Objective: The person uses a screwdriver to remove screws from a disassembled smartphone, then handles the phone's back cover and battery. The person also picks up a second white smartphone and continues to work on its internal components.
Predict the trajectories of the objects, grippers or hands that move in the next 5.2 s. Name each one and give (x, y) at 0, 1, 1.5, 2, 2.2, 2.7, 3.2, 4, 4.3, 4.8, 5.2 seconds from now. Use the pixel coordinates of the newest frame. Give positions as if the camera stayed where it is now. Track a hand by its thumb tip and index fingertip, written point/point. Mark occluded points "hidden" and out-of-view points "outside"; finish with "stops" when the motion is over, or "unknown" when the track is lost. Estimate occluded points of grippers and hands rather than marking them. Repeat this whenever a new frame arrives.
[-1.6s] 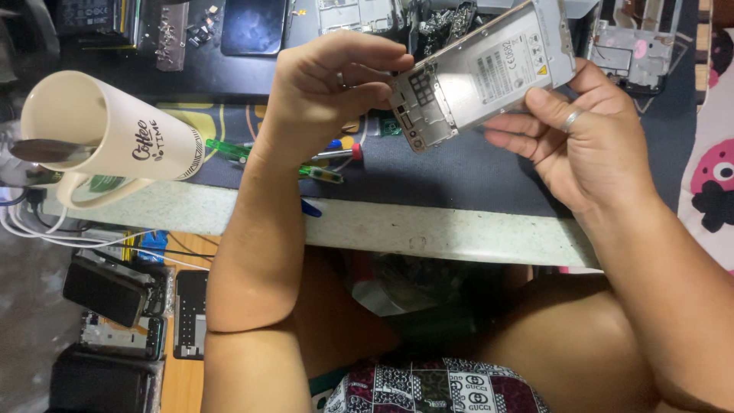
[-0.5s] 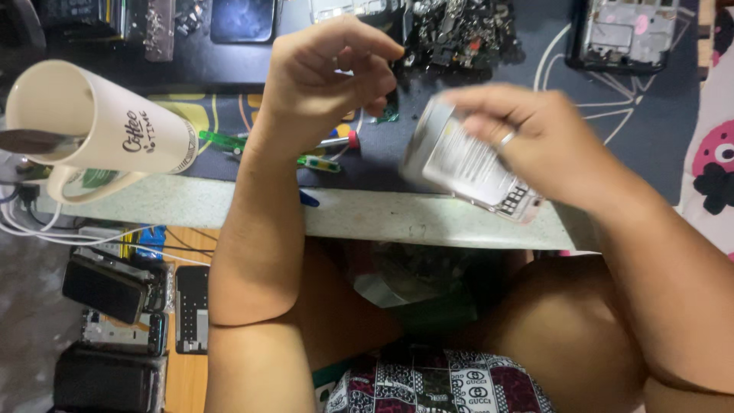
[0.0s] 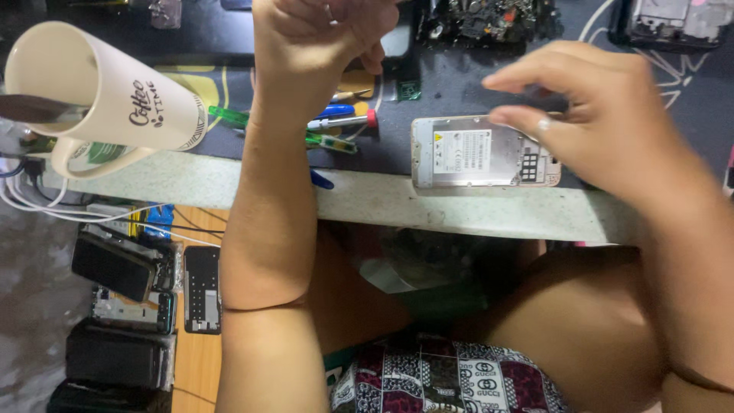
silver smartphone frame with white label: (485, 153) (473, 150) stops
red-capped precision screwdriver: (346, 120) (346, 120) (346, 120) (346, 120) (365, 116) (374, 122) (392, 102) (434, 54) (430, 61) (448, 78) (456, 77)
right hand: (495, 124)/(495, 81) (494, 192)/(490, 113) (493, 185)/(489, 109) (483, 187)/(484, 112) (482, 189)/(483, 113) (482, 190)/(481, 114) (486, 192)/(477, 115) (491, 192)/(479, 120) stops

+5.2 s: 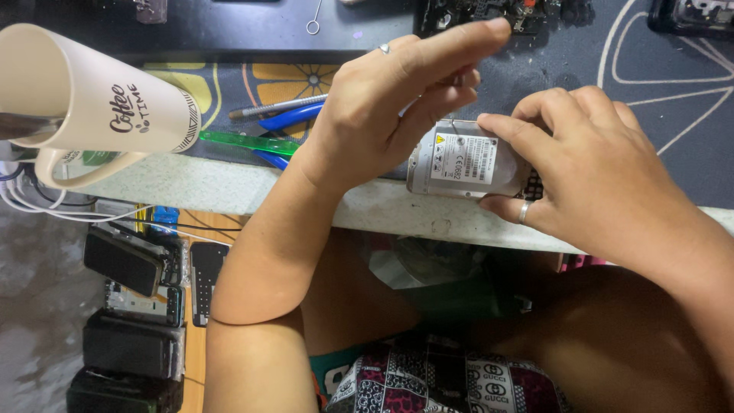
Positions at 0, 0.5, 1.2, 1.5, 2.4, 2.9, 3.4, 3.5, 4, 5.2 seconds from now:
red-capped precision screwdriver: (455, 83) (464, 86) (461, 88) (459, 85) (446, 112) hidden hidden hidden hidden (478, 93)
left hand: (466, 85)/(480, 33) (456, 107)/(477, 47) (456, 116)/(475, 56) (455, 114)/(475, 45) (471, 121)/(465, 51) (478, 128)/(488, 65) (481, 137)/(490, 81) (483, 137)/(492, 86) (489, 132)/(512, 79) (500, 122)/(528, 41)
right hand: (500, 205)/(486, 120) (500, 204)/(488, 119) (496, 205)/(487, 121) (499, 205)/(486, 120) (487, 213)/(497, 122) (488, 213)/(513, 95) (473, 210)/(519, 79) (471, 210)/(521, 77) (469, 210)/(511, 84) (468, 206)/(503, 81)

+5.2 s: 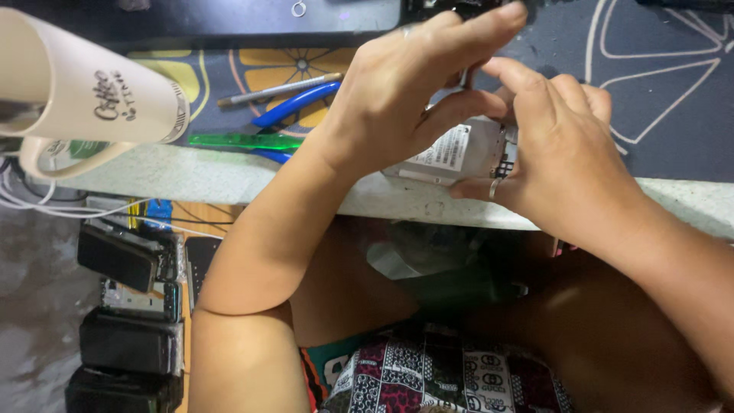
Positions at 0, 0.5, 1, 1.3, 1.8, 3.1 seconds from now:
silver smartphone frame with white label: (456, 149) (458, 154) (464, 157) (470, 161) stops
red-capped precision screwdriver: (464, 78) (470, 85) (479, 83) (478, 83) (476, 87) (426, 38)
left hand: (489, 108)/(512, 21) (466, 98)/(509, 43) (484, 99)/(507, 37) (482, 99)/(518, 37) (478, 104)/(511, 46) (449, 61)/outside
right hand: (461, 195)/(492, 65) (460, 200)/(488, 78) (471, 173)/(471, 123) (490, 151)/(475, 126) (479, 135)/(482, 122) (536, 21)/(524, 1)

